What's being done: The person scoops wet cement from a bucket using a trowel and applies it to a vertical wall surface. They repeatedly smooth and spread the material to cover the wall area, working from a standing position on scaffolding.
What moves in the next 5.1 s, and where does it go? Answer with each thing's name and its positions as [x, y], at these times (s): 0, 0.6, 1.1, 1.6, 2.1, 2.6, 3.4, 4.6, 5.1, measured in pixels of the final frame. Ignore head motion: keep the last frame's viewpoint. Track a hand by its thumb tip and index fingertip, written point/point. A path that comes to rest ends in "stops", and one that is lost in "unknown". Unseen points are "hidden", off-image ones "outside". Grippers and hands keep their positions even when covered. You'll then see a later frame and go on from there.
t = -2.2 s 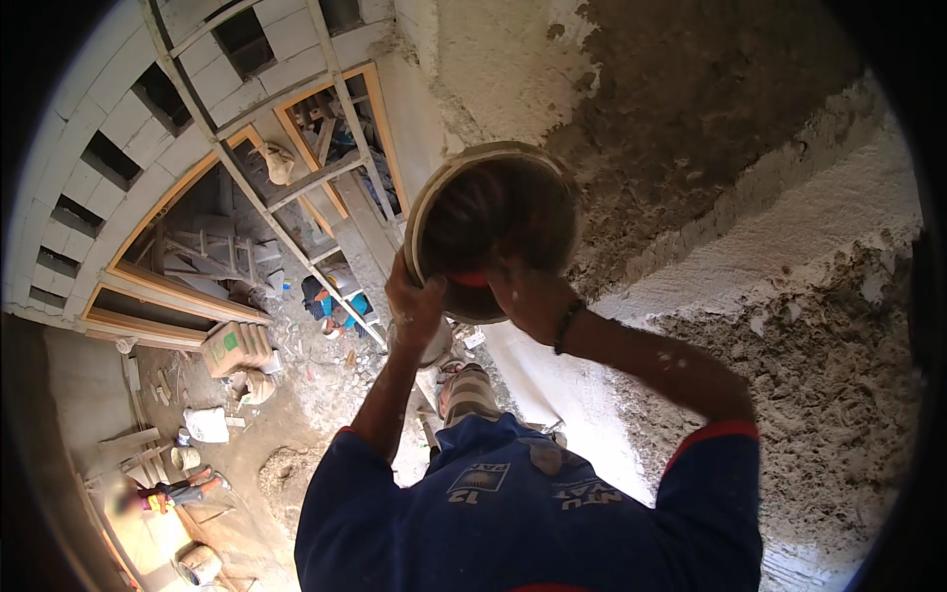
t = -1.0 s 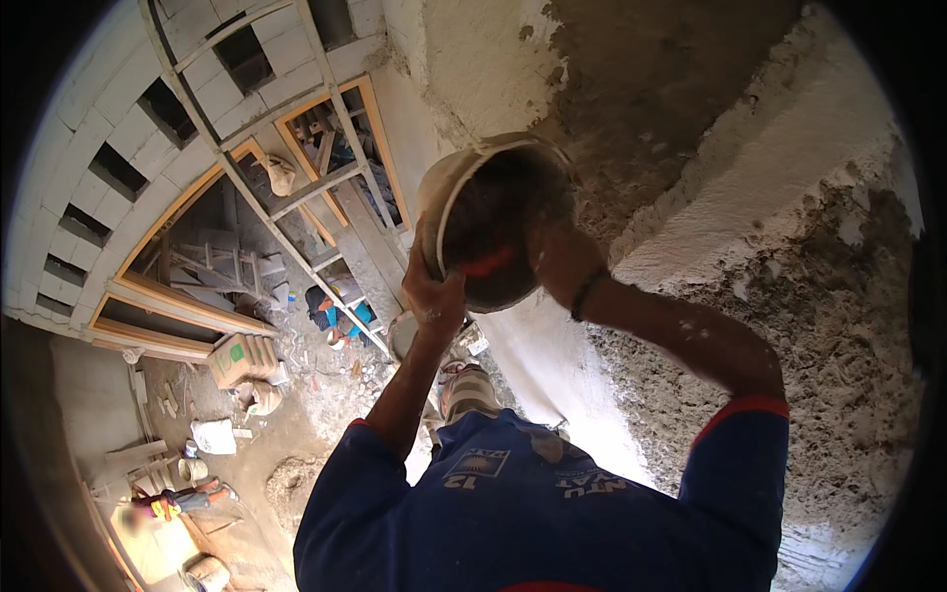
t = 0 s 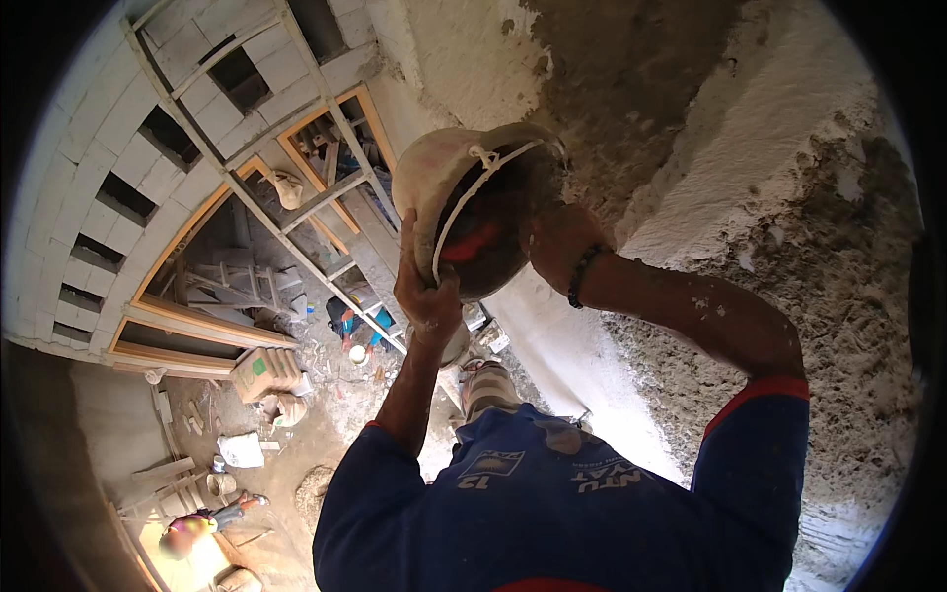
grey cement-coated bucket: [476, 207] [470, 213] [459, 214] [445, 221] [438, 235] [425, 258] [447, 254] [444, 228] [450, 219]
pointed masonry trowel: [536, 200] [534, 194] [470, 262] [481, 250] [457, 289] [463, 92] [637, 72] [479, 209] [486, 266]
left hand: [437, 274]/[408, 220] [426, 280]/[396, 233] [418, 272]/[396, 240] [406, 273]/[374, 227] [395, 269]/[378, 247] [388, 293]/[373, 275] [417, 298]/[396, 281] [407, 280]/[380, 258] [402, 269]/[369, 233]
right hand: [538, 246]/[537, 239] [541, 233]/[542, 218] [500, 263]/[499, 274] [532, 251]/[531, 238] [517, 300]/[515, 302] [582, 135]/[591, 71] [667, 101]/[670, 86] [547, 234]/[529, 221] [534, 276]/[523, 259]

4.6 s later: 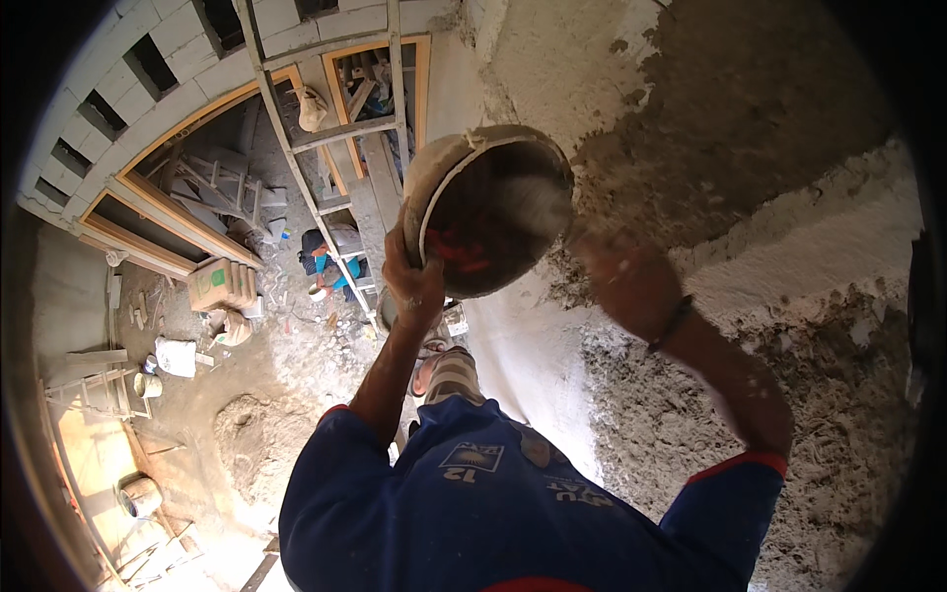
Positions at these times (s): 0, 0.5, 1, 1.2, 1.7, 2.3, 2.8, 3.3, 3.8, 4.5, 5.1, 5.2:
grey cement-coated bucket: [487, 210] [496, 201] [409, 213] [384, 253] [462, 260] [325, 338] [271, 357] stops
pointed masonry trowel: [536, 207] [512, 263] [517, 267] [484, 340] [638, 297] [519, 326] [506, 358] [524, 386] [524, 347] [518, 394] [514, 385] [514, 385]
left hand: [431, 249]/[412, 217] [433, 237]/[414, 187] [375, 243]/[359, 221] [358, 277]/[340, 263] [415, 317]/[404, 314] [320, 377]/[311, 376] [318, 370]/[313, 372] [392, 371]/[381, 369] [415, 331]/[399, 306] [473, 281]/[466, 257] [451, 291]/[441, 273] [445, 295]/[435, 278]
right hand: [592, 259]/[578, 239] [556, 291]/[549, 269] [570, 338]/[578, 297] [592, 372]/[584, 318] [645, 314]/[645, 303] [552, 343]/[557, 344] [535, 381]/[537, 378] [538, 411]/[546, 412] [534, 376]/[539, 374] [520, 415]/[529, 416] [560, 380]/[562, 389] [560, 378]/[561, 388]

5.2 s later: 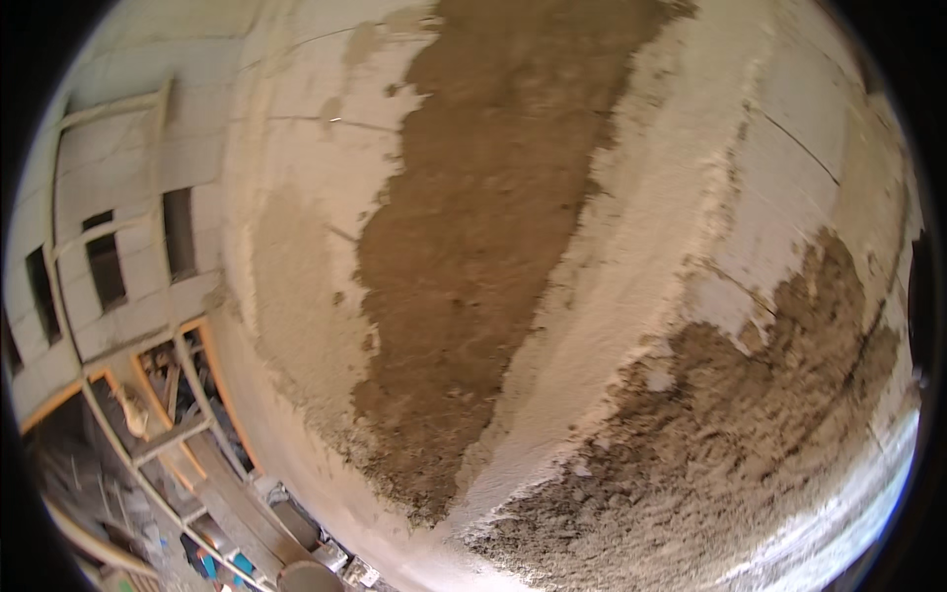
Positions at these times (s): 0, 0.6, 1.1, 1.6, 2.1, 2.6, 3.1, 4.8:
pointed masonry trowel: outside outside outside [338, 584] [326, 586] outside [352, 573] outside
reddish-rimmed mortar bucket: [309, 579] [309, 579] [309, 579] [309, 579] [313, 590] [309, 589] [306, 591] [273, 531]
left hand: [331, 567]/[313, 556] outside outside outside outside outside outside [239, 528]/[232, 527]
right hand: [471, 581]/[480, 585] outside outside outside [335, 591]/[328, 583] outside outside/[371, 581] outside

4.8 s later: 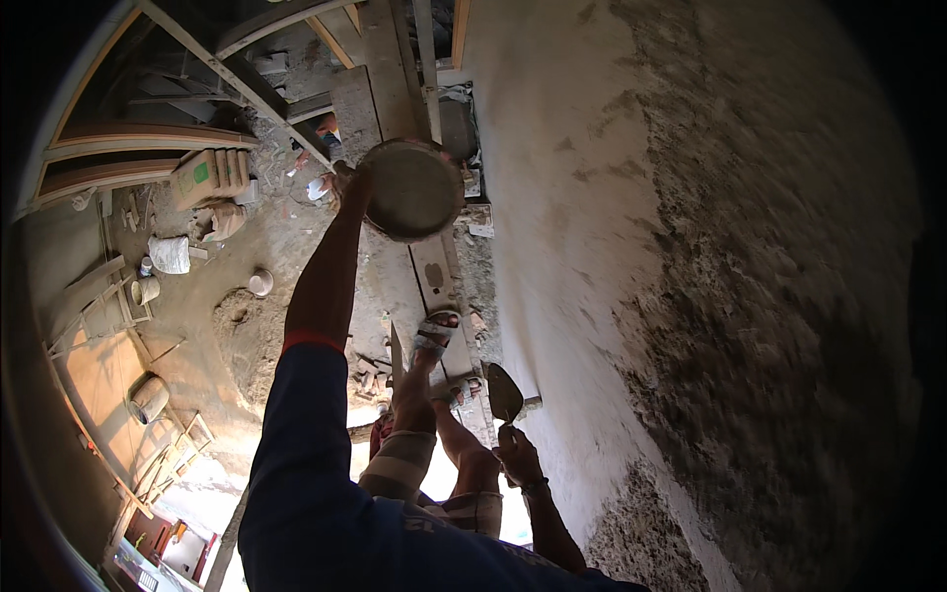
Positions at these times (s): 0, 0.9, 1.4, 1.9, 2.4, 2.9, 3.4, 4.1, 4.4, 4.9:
pointed masonry trowel: [503, 397] [494, 283] [437, 189] [399, 187] [441, 163] [418, 218] [406, 200] [446, 130] [439, 118] [481, 148]
reddish-rimmed mortar bucket: [410, 189] [403, 191] [395, 188] [398, 187] [397, 189] [395, 186] [393, 188] [400, 193] [395, 189] [401, 213]
left hand: [357, 168]/[344, 161] [393, 302]/[381, 295] [378, 233]/[373, 235] [373, 225]/[381, 229] [373, 226]/[382, 229] [371, 225]/[382, 231] [370, 224]/[380, 229] [379, 227]/[363, 230] [381, 232]/[372, 223] [372, 260]/[372, 243]
right hand: [495, 445]/[506, 431] [495, 333]/[500, 311] [434, 210]/[441, 199] [400, 199]/[408, 191] [468, 196]/[469, 180] [424, 228]/[430, 226] [439, 226]/[430, 207] [455, 176]/[460, 169] [437, 159]/[450, 159] [462, 195]/[474, 201]

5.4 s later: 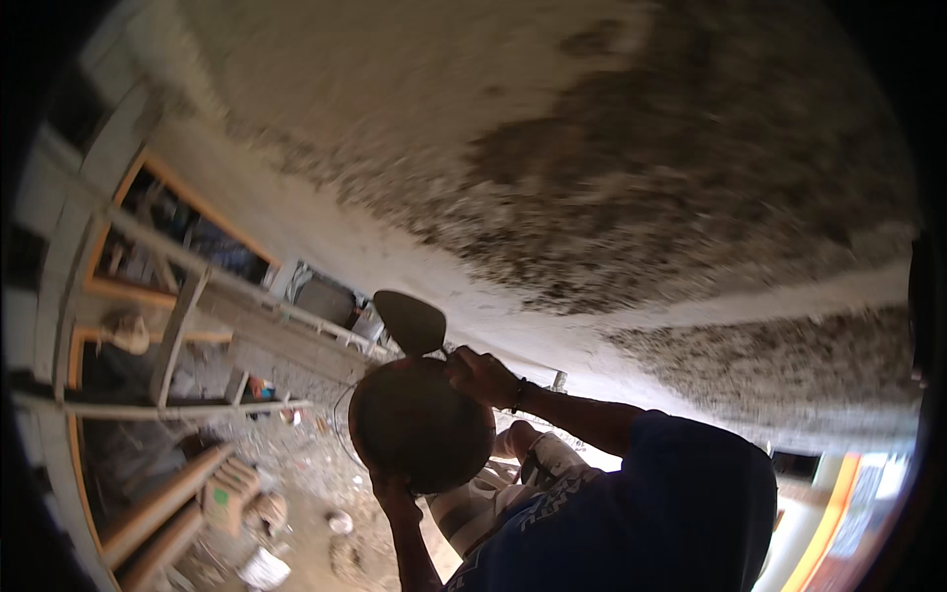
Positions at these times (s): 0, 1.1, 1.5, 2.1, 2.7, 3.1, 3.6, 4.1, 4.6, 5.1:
pointed masonry trowel: [413, 326] [586, 319] [597, 329] [586, 320] [546, 303] [477, 281] [377, 301] [383, 324] [422, 390] [404, 409]
reddish-rimmed mortar bucket: [422, 425] [514, 441] [522, 441] [531, 428] [507, 426] [462, 413] [400, 420] [381, 414] [382, 406] [383, 401]
left hand: [404, 480]/[387, 459] [456, 493]/[433, 452] [463, 489]/[441, 453] [477, 484]/[469, 458] [469, 475]/[444, 447] [433, 469]/[408, 443] [398, 471]/[372, 454] [393, 469]/[367, 457] [395, 461]/[365, 449] [397, 457]/[366, 445]
right hand: [449, 379]/[455, 365] [570, 398]/[580, 371] [583, 406]/[588, 379] [590, 394]/[597, 374] [565, 372]/[574, 359] [511, 351]/[518, 332] [416, 353]/[426, 333] [459, 343]/[448, 315] [448, 385]/[443, 373] [458, 413]/[448, 384]

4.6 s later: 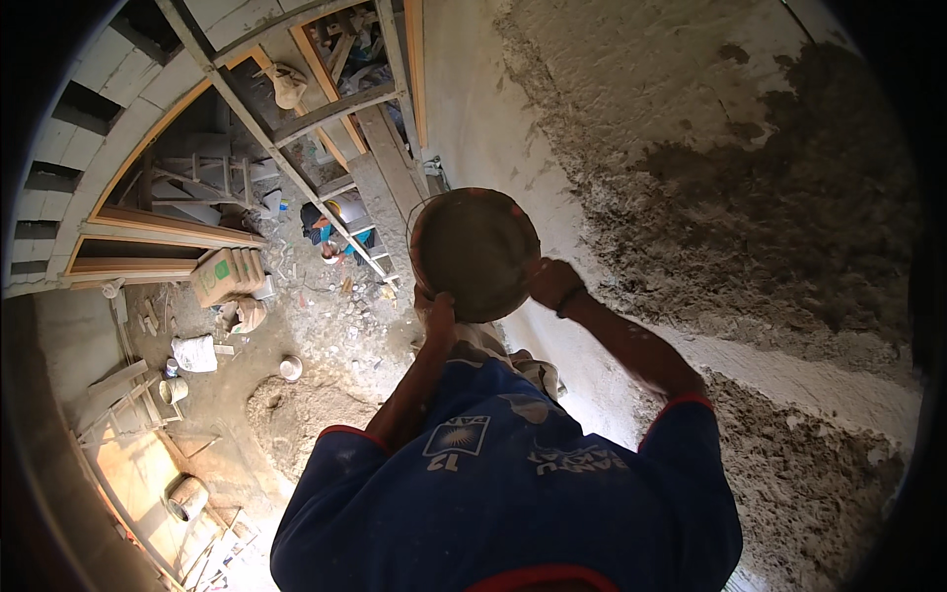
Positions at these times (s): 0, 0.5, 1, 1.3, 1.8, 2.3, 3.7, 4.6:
pointed masonry trowel: [507, 269] [488, 269] [514, 249] [559, 248] [728, 239] [519, 265] [663, 213] [508, 257]
reddish-rimmed mortar bucket: [475, 255] [480, 251] [485, 252] [486, 250] [494, 247] [501, 247] [498, 250] [495, 243]
left hand: [448, 296]/[432, 274] [452, 293]/[437, 271] [458, 292]/[445, 267] [457, 291]/[444, 266] [461, 287]/[449, 261] stops
right hand: [528, 279]/[529, 271] [520, 300]/[528, 279] [553, 303]/[561, 273] [636, 294]/[641, 259] [728, 257]/[739, 229] [548, 288]/[547, 281] [682, 269]/[691, 250] [545, 292]/[550, 268]

